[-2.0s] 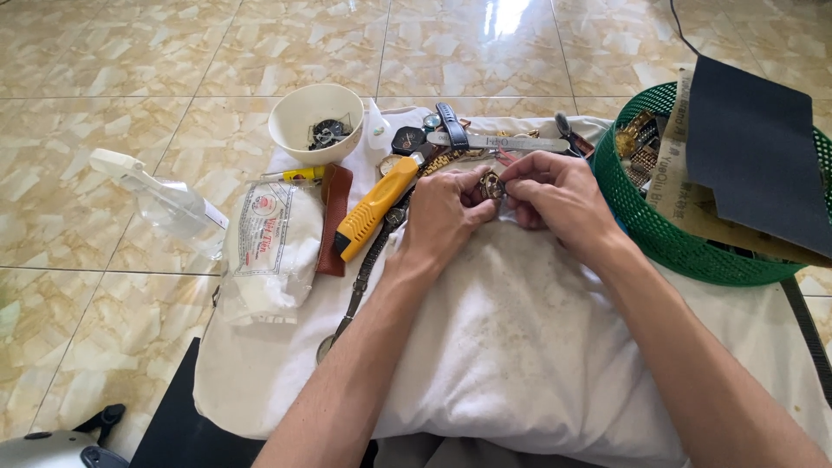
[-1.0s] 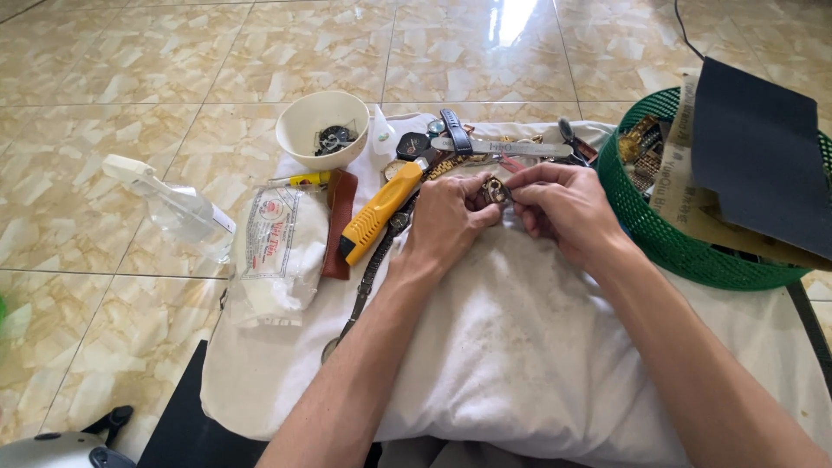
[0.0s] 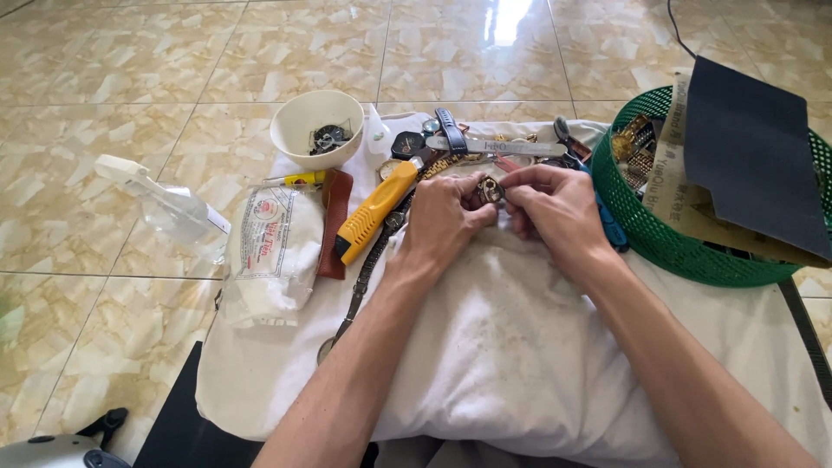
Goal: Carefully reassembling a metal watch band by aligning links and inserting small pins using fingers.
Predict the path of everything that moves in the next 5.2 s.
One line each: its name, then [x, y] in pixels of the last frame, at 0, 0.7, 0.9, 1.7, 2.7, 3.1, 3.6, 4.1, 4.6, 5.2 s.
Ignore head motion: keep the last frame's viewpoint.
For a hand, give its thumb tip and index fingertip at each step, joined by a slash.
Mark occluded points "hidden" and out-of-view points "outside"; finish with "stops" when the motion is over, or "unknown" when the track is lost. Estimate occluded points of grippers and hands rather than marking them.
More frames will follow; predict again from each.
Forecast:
left hand: [496, 204]/[484, 173] [499, 213]/[493, 175] [492, 220]/[491, 180] [498, 214]/[498, 172] stops
right hand: [513, 194]/[502, 183] [513, 209]/[498, 183] [513, 211]/[510, 179] [510, 208]/[505, 181] [501, 215]/[495, 187] [504, 220]/[494, 189] [504, 217]/[495, 188] [505, 212]/[496, 182] [507, 220]/[495, 188] [507, 222]/[498, 190]

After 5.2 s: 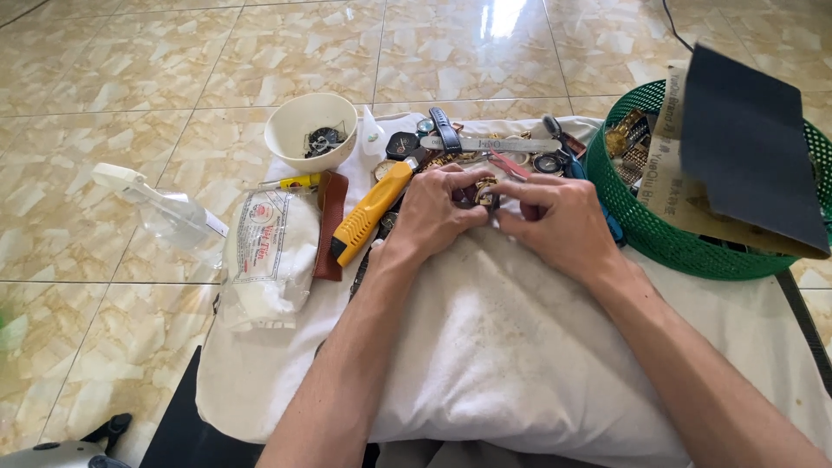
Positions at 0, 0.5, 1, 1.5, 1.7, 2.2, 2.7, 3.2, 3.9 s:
small gold metal watch piece: [485, 194] [486, 195] [485, 196] [485, 192] [484, 194] [484, 194] [476, 176] [489, 181] [492, 186]
small dark strip: [495, 200] [497, 195] [497, 196] [497, 195] [493, 201] [498, 200] [513, 185] [509, 180] [505, 181]
left hand: [489, 215]/[492, 170] [486, 215]/[491, 170] [488, 216]/[492, 173] [491, 211]/[488, 169] [488, 212]/[489, 170] [488, 214]/[488, 170] [487, 200]/[478, 158] [513, 204]/[486, 169] [499, 187]/[493, 178]
right hand: [501, 220]/[490, 188] [499, 213]/[494, 184] [498, 213]/[490, 182] [500, 209]/[495, 182] [498, 219]/[489, 187] [503, 216]/[490, 185] [515, 200]/[511, 166] stops

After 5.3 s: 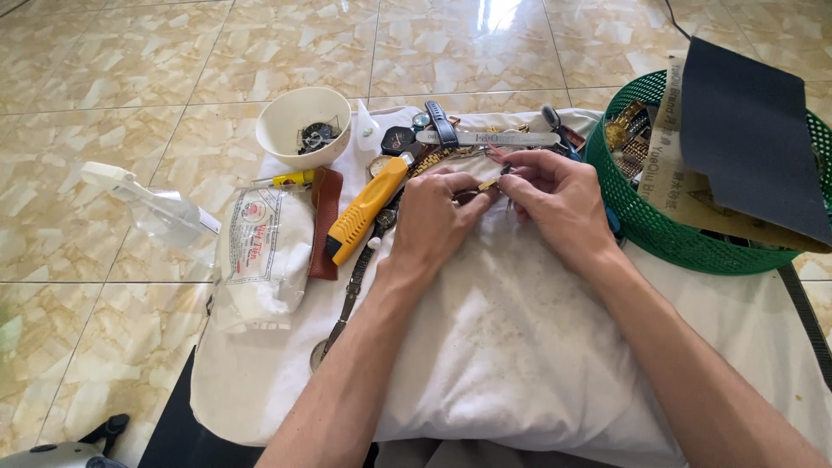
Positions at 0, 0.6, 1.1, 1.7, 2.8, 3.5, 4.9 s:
small dark strip: [504, 173] [501, 179] [501, 184] [499, 178] [493, 187] [491, 192] [498, 188]
left hand: [493, 196]/[491, 186] [495, 218]/[491, 176] [490, 203]/[493, 186] stops
right hand: [505, 183]/[504, 161] [504, 195]/[500, 165] [509, 198]/[496, 169] [509, 189]/[503, 175] [506, 192]/[494, 181] [503, 199]/[493, 188] [509, 195]/[499, 181]

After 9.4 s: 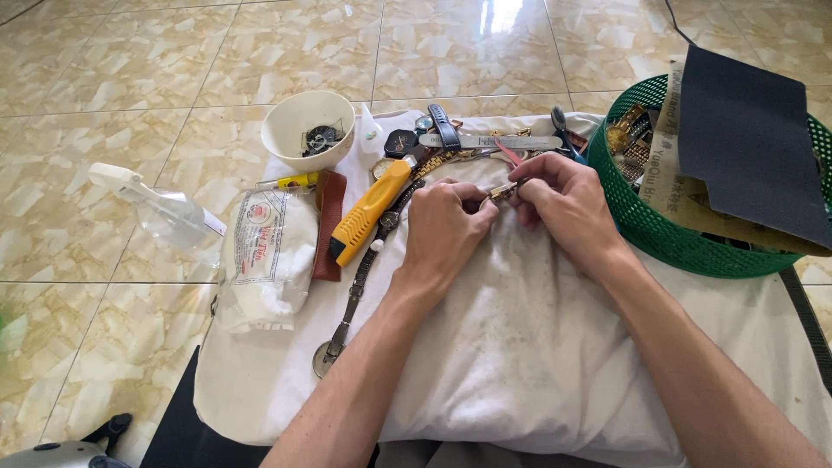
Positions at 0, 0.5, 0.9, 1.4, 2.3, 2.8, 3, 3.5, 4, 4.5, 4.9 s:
small dark strip: [515, 186] [502, 187] [500, 185] [496, 185] hidden hidden hidden hidden hidden hidden hidden
right hand: [527, 191]/[508, 176] [513, 194]/[509, 182] [509, 189]/[501, 181] [504, 194]/[496, 186] [506, 203]/[494, 199] [500, 206]/[490, 202] [497, 208]/[488, 204] [499, 206]/[502, 208] [499, 202]/[499, 202] [495, 210]/[493, 212] [507, 203]/[509, 207]

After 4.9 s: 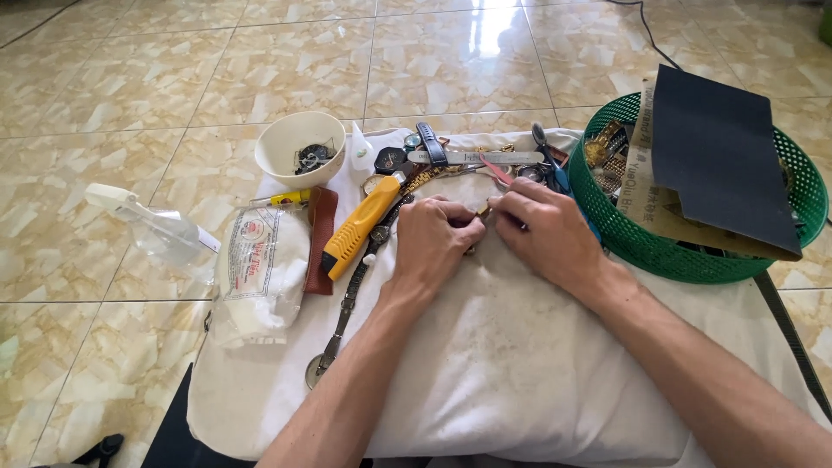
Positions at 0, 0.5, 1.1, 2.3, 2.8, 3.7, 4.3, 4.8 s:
small gold metal watch piece: [482, 212] [483, 214] [479, 212] [476, 212] [482, 204] [476, 214] [474, 196] [481, 203]
left hand: [482, 223]/[483, 217] [487, 227]/[481, 213] [481, 220]/[486, 212] [481, 223]/[479, 213] [464, 177]/[476, 191] [490, 232]/[467, 202] [471, 205]/[477, 191] [480, 214]/[483, 206]
right hand: [496, 214]/[498, 217] [495, 212]/[497, 213] [484, 221]/[486, 223] [486, 209]/[489, 206] [495, 196]/[496, 193] [492, 204]/[489, 202] [494, 195]/[486, 189] [491, 199]/[488, 194]

